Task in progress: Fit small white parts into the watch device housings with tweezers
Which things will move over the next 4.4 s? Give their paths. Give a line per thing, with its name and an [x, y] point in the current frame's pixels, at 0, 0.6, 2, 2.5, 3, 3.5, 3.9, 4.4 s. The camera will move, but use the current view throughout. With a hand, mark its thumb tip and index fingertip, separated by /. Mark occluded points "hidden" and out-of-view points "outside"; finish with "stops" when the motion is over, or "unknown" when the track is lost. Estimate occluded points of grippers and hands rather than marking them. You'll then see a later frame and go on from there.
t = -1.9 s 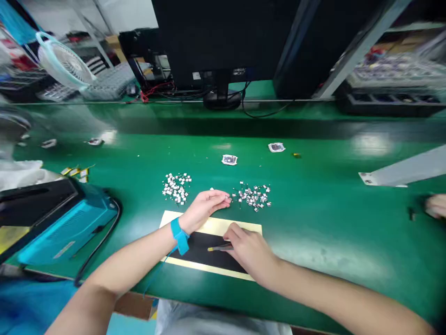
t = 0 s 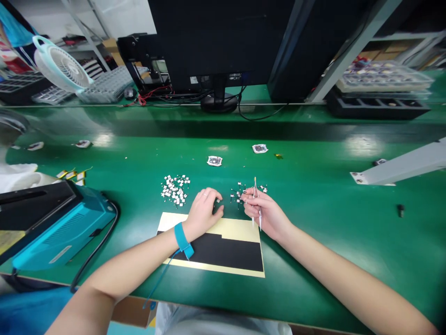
metal tweezers with yellow end: [256, 200] [247, 211] [244, 203] [243, 202] [244, 204] [245, 201] [246, 202] [220, 253]
left hand: [220, 206]/[222, 203] [230, 215]/[233, 214] [229, 210]/[229, 202] [229, 213]/[230, 212] [231, 217]/[231, 216] [233, 219]/[231, 216] [209, 188]/[218, 182] [207, 192]/[213, 196]
right hand: [248, 201]/[249, 192] [233, 209]/[240, 205] [231, 209]/[232, 212] [230, 212]/[233, 213] [230, 216]/[240, 217] [230, 212]/[230, 207] [240, 211]/[239, 205] [232, 245]/[225, 243]

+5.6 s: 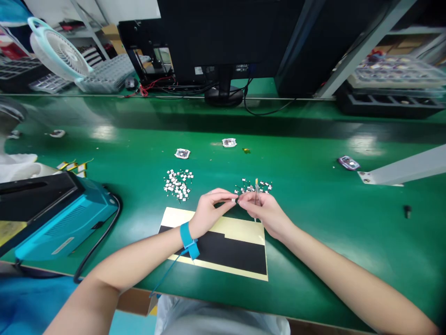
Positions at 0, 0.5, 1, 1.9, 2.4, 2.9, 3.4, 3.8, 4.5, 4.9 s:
metal tweezers with yellow end: [256, 198] [252, 200] [252, 201] [257, 194] [222, 253] [222, 249] [225, 241] [256, 195] [251, 200] [252, 199]
small white square part: hidden hidden hidden hidden hidden hidden hidden [229, 198] [234, 205] [235, 206]
left hand: [235, 203]/[238, 198] [236, 208]/[237, 199] [236, 209]/[235, 199] [221, 192]/[227, 186] [223, 197]/[220, 198] [227, 192]/[231, 188] [230, 197]/[236, 193] [227, 200]/[229, 187] [235, 209]/[239, 200] [234, 210]/[239, 201]
right hand: [239, 200]/[242, 205] [236, 206]/[240, 210] [235, 208]/[242, 212] [247, 197]/[248, 197] [227, 240]/[225, 234] [230, 238]/[230, 242] [228, 243]/[227, 239] [238, 203]/[240, 208] [234, 207]/[237, 209] [236, 207]/[246, 210]

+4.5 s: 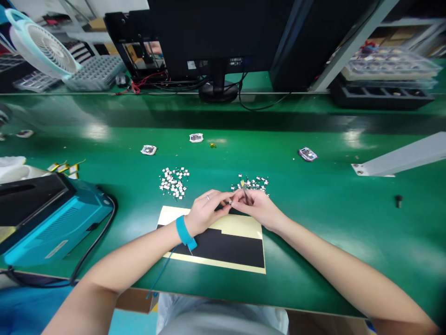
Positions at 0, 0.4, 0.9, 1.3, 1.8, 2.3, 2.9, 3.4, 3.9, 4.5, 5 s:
metal tweezers with yellow end: [247, 195] [248, 195] [248, 194] [251, 194] [257, 182] [226, 241] [223, 246] [228, 231] [258, 192] [256, 195] [250, 194]
left hand: [231, 206]/[235, 196] [231, 206]/[235, 197] [232, 207]/[231, 191] [232, 206]/[230, 191] [202, 176]/[203, 170] [190, 177]/[189, 178] [230, 206]/[231, 202] [235, 205]/[236, 200] [236, 205]/[235, 197] [235, 209]/[236, 204] [231, 204]/[230, 202]
right hand: [230, 204]/[234, 205] [232, 204]/[243, 206] [231, 204]/[234, 200] [234, 199]/[235, 202] [244, 188]/[245, 188] [226, 246]/[225, 233] [235, 241]/[221, 231] [224, 239]/[223, 235] [238, 196]/[240, 185] [239, 198]/[241, 182] [231, 202]/[233, 205]

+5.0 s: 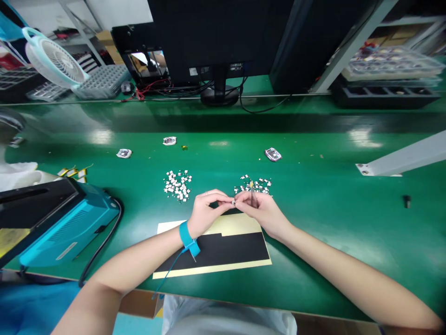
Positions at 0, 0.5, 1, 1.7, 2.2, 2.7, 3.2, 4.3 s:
metal tweezers with yellow end: [253, 195] [249, 197] [257, 193] [252, 198] [251, 193] [258, 197] [266, 187] [278, 196]
white watch housing with circuit board: [123, 154] [123, 154] [123, 154] [123, 154] [123, 154] [123, 154] hidden [214, 150]
white watch housing with circuit board: [169, 140] [169, 140] [169, 140] [169, 140] [169, 140] [169, 140] [169, 140] [225, 154]
left hand: [234, 206]/[234, 204] [234, 208]/[234, 208] [234, 206]/[233, 205] [233, 207]/[234, 207] [235, 209]/[237, 209] [239, 207]/[239, 193] [114, 150]/[106, 149] [214, 161]/[218, 139]
right hand: [235, 204]/[237, 206] [233, 207]/[239, 209] [234, 208]/[238, 206] [234, 208]/[239, 210] [235, 210]/[246, 211] [237, 202]/[240, 193] [252, 190]/[255, 196] [273, 179]/[280, 204]

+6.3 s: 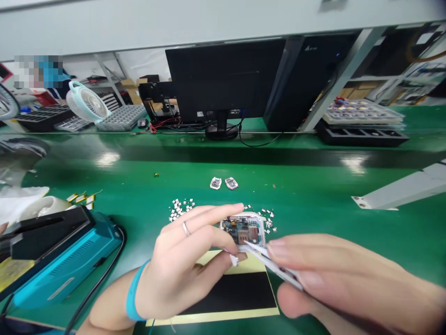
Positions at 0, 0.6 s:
white watch housing with circuit board: [243, 232] [246, 247]
left hand: [231, 246]/[237, 255] [238, 268]/[237, 278]
right hand: [286, 305]/[287, 275] [307, 307]/[302, 275]

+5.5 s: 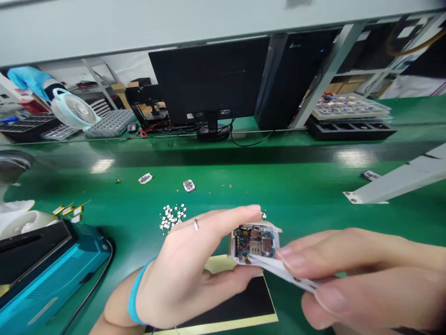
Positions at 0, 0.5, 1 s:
left hand: [251, 269]/[266, 213] [260, 275]/[263, 234] [251, 280]/[230, 281]

